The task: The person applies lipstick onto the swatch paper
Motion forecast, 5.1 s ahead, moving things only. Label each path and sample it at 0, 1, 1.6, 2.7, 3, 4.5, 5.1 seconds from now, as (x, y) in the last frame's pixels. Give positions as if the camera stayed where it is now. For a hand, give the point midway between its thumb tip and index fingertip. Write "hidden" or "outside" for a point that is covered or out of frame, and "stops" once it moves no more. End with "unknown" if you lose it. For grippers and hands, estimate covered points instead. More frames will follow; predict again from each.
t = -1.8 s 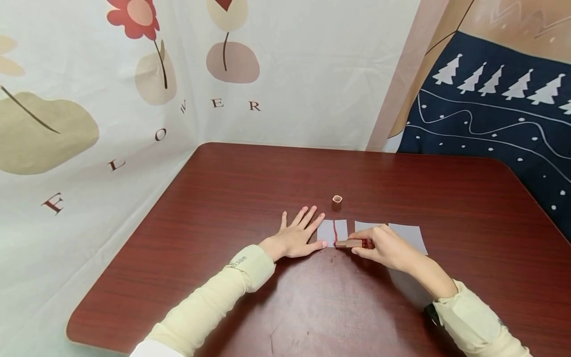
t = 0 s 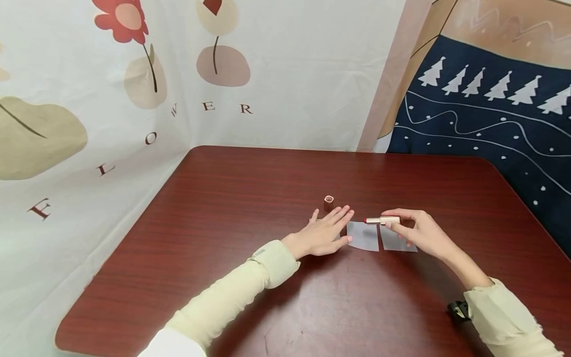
right hand: (377, 221) (376, 209) (377, 221) (373, 220) stops

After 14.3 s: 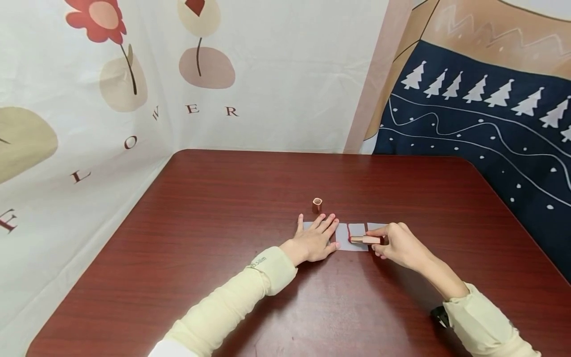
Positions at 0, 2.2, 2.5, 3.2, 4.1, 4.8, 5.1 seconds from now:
red lipstick in a gold tube: (368, 239) (369, 246) (370, 247) (370, 248) (372, 250) (378, 244) (400, 234)
right hand: (363, 242) (364, 247) (365, 247) (365, 249) (365, 251) (374, 248) (397, 239)

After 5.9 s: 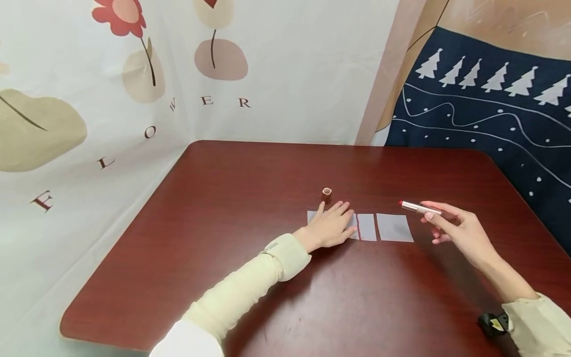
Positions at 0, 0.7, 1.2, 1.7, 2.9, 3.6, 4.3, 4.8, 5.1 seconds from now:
red lipstick in a gold tube: (421, 208) (428, 208) (427, 212) (414, 216) (405, 214) (400, 216) (400, 218) (403, 218) (404, 211)
left hand: (349, 220) (378, 222) (380, 226) unknown
right hand: (418, 211) (426, 210) (426, 211) (415, 217) (400, 212) (396, 213) (396, 214) (396, 216) (397, 210)

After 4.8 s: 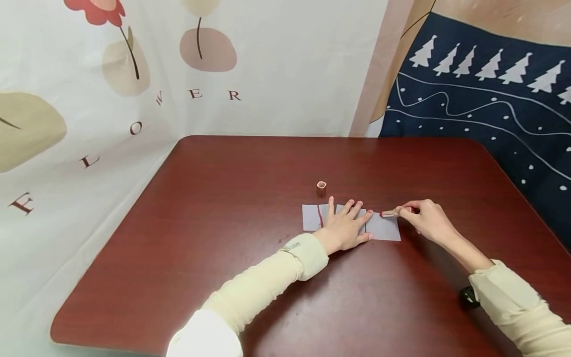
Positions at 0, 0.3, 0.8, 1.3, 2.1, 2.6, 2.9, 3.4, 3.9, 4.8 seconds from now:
red lipstick in a gold tube: (397, 211) (398, 205) (396, 209) (396, 212) (397, 214) (398, 217) (398, 217) (399, 218) (400, 220) (400, 224)
right hand: (390, 210) (391, 204) (389, 208) (387, 211) (388, 213) (390, 219) (389, 220) (389, 221) (390, 223) (391, 226)

